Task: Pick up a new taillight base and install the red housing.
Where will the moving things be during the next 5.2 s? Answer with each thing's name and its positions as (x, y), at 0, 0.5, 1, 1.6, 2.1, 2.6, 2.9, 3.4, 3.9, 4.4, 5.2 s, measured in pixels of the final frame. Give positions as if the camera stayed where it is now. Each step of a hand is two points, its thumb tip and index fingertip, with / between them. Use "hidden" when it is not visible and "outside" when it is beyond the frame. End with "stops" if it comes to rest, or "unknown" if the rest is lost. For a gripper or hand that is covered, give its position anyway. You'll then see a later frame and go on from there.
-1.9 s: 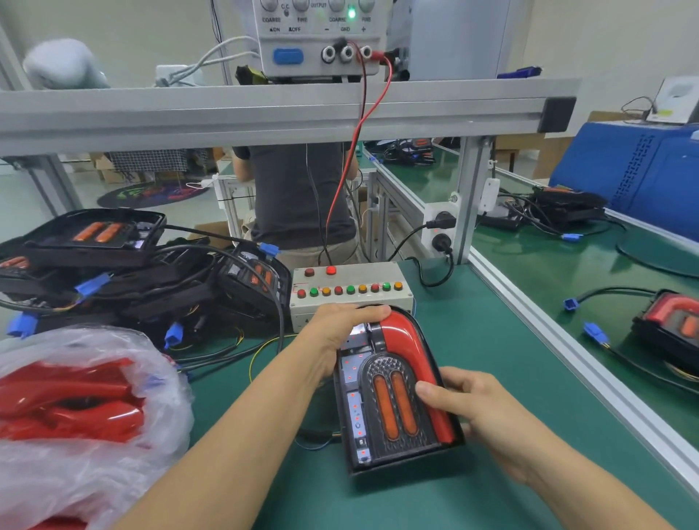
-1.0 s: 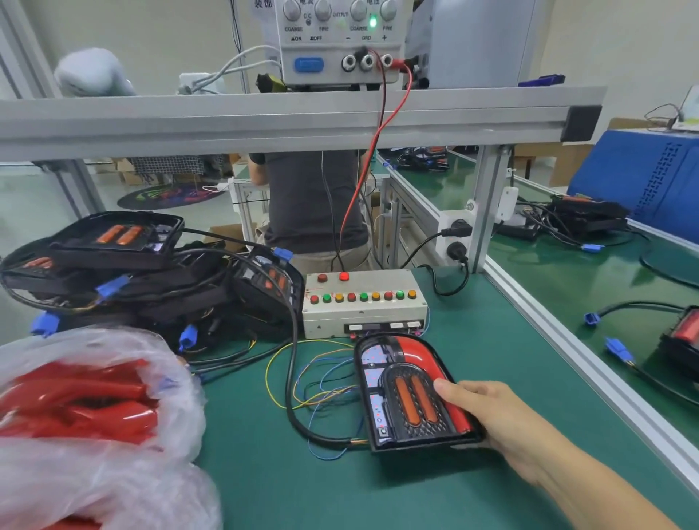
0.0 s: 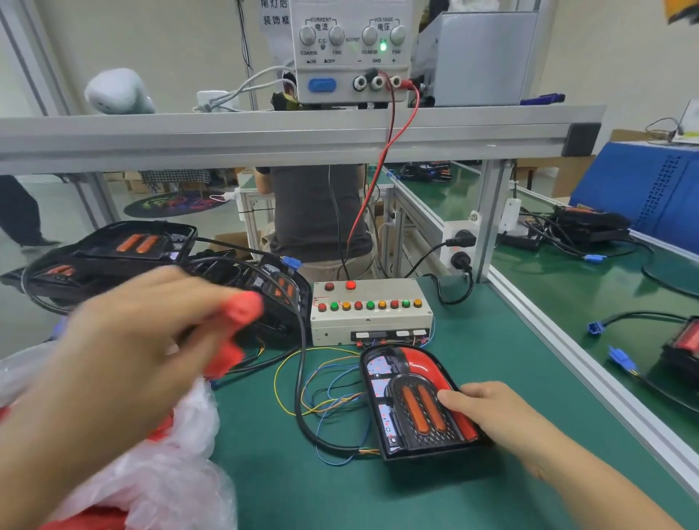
black taillight base with cable: (421, 402) (427, 407) (419, 401) (420, 387) (424, 384) (424, 371) (429, 368) (428, 378) (431, 380) stops
red curved housing piece: (232, 328) (414, 312) (442, 341) (381, 378) (381, 375) (392, 376) (396, 373) (393, 382) stops
left hand: (262, 325)/(272, 305) (420, 334)/(429, 321) (379, 342)/(371, 353) (372, 328)/(379, 335) (380, 326)/(389, 333) (391, 327)/(383, 315) (402, 326)/(392, 308) (379, 322)/(382, 324) (380, 326)/(385, 327) (390, 338)/(390, 329) (378, 331)/(387, 340)
right hand: (434, 392)/(431, 411) (415, 345)/(412, 364) (461, 363)/(448, 361) (400, 440)/(408, 402) (391, 439)/(407, 404) (423, 422)/(419, 413) (414, 437)/(414, 404) (411, 460)/(411, 405) (413, 464)/(412, 407) (417, 456)/(415, 406) (418, 469)/(416, 413)

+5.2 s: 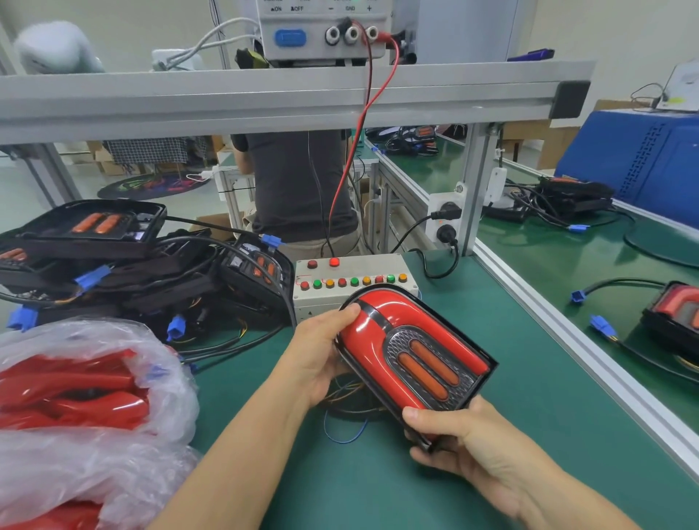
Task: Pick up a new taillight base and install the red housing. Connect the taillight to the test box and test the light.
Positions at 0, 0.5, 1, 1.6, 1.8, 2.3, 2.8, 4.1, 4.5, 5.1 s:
black taillight base with cable: (416, 358) (417, 358) (420, 341) (419, 332) (418, 329) (421, 326) (408, 350) (463, 342) hidden hidden
red curved housing piece: (380, 363) (380, 362) (385, 352) (384, 332) (382, 329) (387, 325) (379, 357) (432, 316) hidden hidden
left hand: (361, 307)/(370, 316) (357, 306)/(365, 316) (389, 317)/(370, 286) (428, 378)/(400, 327) (421, 376)/(395, 327) (427, 354)/(399, 317) (380, 303)/(371, 286) (411, 321)/(432, 349) unknown
right hand: (403, 443)/(401, 388) (396, 449)/(399, 388) (399, 430)/(404, 370) (412, 407)/(404, 359) (404, 405)/(402, 360) (404, 409)/(408, 359) (451, 353)/(457, 325) (536, 307)/(435, 308) unknown

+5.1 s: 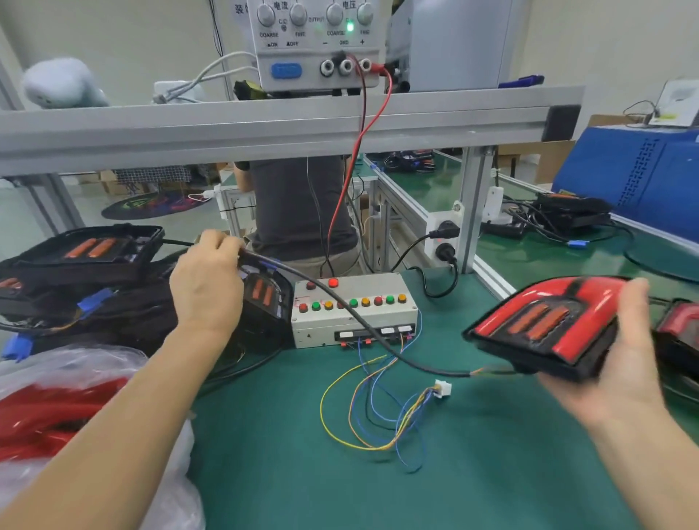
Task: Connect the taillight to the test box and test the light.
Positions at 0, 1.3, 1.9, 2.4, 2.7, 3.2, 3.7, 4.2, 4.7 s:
black taillight base with cable: hidden (506, 379) (493, 389) (494, 361) (497, 357) (509, 368) (492, 365) (529, 347) (548, 317)
red curved housing piece: hidden (475, 371) (475, 371) (475, 371) (475, 371) (475, 371) (460, 353) (496, 341) (514, 308)
colored test wires with white connector: (380, 407) (356, 397) (367, 377) (338, 373) (343, 378) (340, 385) (361, 376) (348, 376) (352, 377)

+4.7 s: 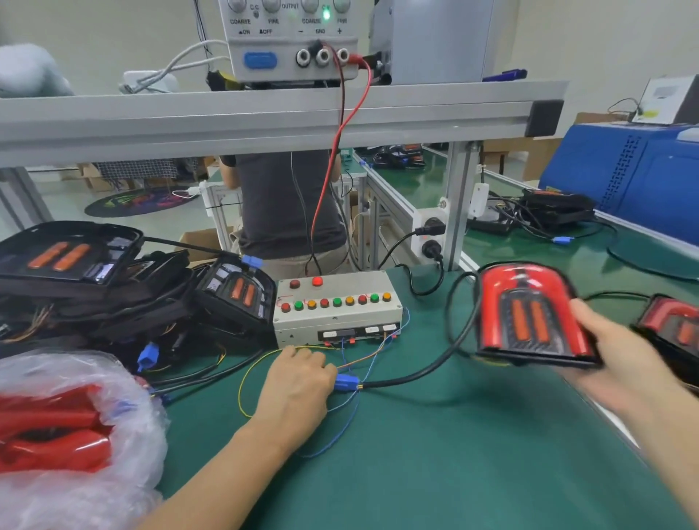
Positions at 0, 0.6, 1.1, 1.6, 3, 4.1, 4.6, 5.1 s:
black taillight base with cable: (531, 315) (454, 339) (454, 341) (450, 341) stops
red curved housing piece: (491, 308) (424, 330) (422, 334) (423, 333) (417, 329) (436, 324) (446, 326) (436, 326)
colored test wires with white connector: (336, 377) (304, 387) (286, 391) stops
left hand: (297, 424)/(315, 411) (386, 375)/(412, 348) (289, 323)/(304, 296) (273, 326)/(283, 289) (376, 343)/(369, 285) (372, 341)/(373, 291) (377, 335)/(374, 287) (369, 329)/(376, 287)
right hand: (565, 300)/(545, 301) (479, 332)/(454, 338) (488, 328)/(461, 338) (492, 325)/(467, 344) (492, 333)/(457, 337) stops

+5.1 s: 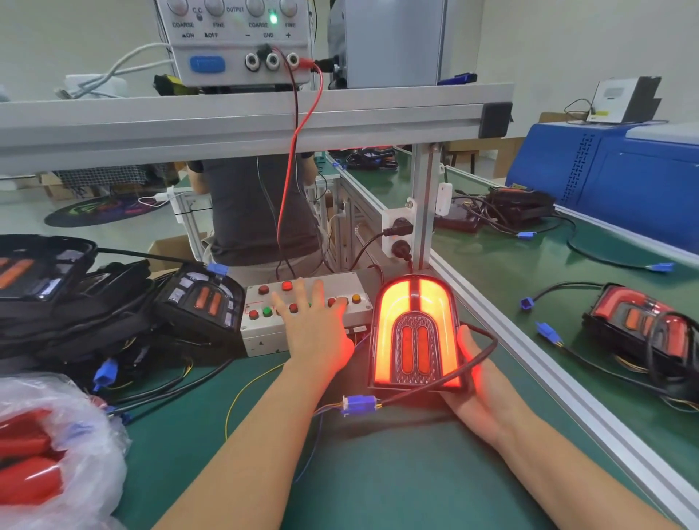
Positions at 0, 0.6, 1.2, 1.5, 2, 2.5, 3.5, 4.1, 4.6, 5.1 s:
black taillight base with cable: (416, 334) (422, 340) (429, 359) (438, 362) (444, 363) (437, 365) (434, 360) (477, 325) (470, 353) (479, 338)
red curved housing piece: (387, 328) (390, 336) (392, 358) (396, 350) (396, 350) (396, 350) (416, 344) (474, 306) (459, 335) (473, 312)
colored test wires with white connector: (257, 399) (257, 399) (257, 399) (283, 389) (313, 386) (320, 373) (306, 394) stops
left hand: (339, 332)/(345, 289) (330, 326)/(344, 291) (368, 358)/(376, 337) (349, 413)/(359, 386) (335, 398)/(342, 386) (332, 391)/(336, 346) (419, 368)/(412, 346) (460, 346)/(455, 319) (452, 358)/(465, 361) (470, 342)/(479, 338)
right hand: (460, 328)/(426, 333) (462, 332)/(431, 340) (464, 343)/(445, 369) (506, 386)/(524, 412) (330, 387)/(335, 369) (470, 282)/(461, 288) (435, 362)/(461, 365) (499, 340)/(479, 328) (472, 354)/(473, 355) (491, 345)/(485, 352)

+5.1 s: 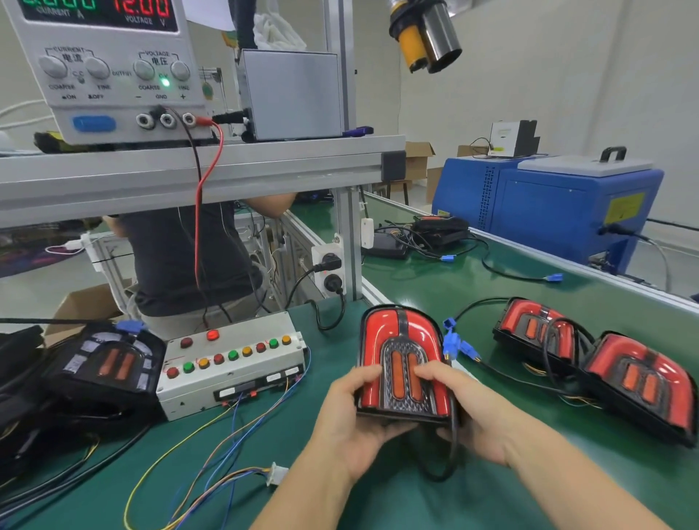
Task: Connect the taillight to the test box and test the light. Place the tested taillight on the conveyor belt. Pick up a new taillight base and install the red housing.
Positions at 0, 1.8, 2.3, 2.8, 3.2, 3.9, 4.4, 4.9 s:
black taillight base with cable: (404, 365) hidden (410, 302) stops
red curved housing piece: (374, 350) hidden (411, 291) stops
black taillight base with cable: outside outside outside outside outside outside (152, 413) (282, 392)

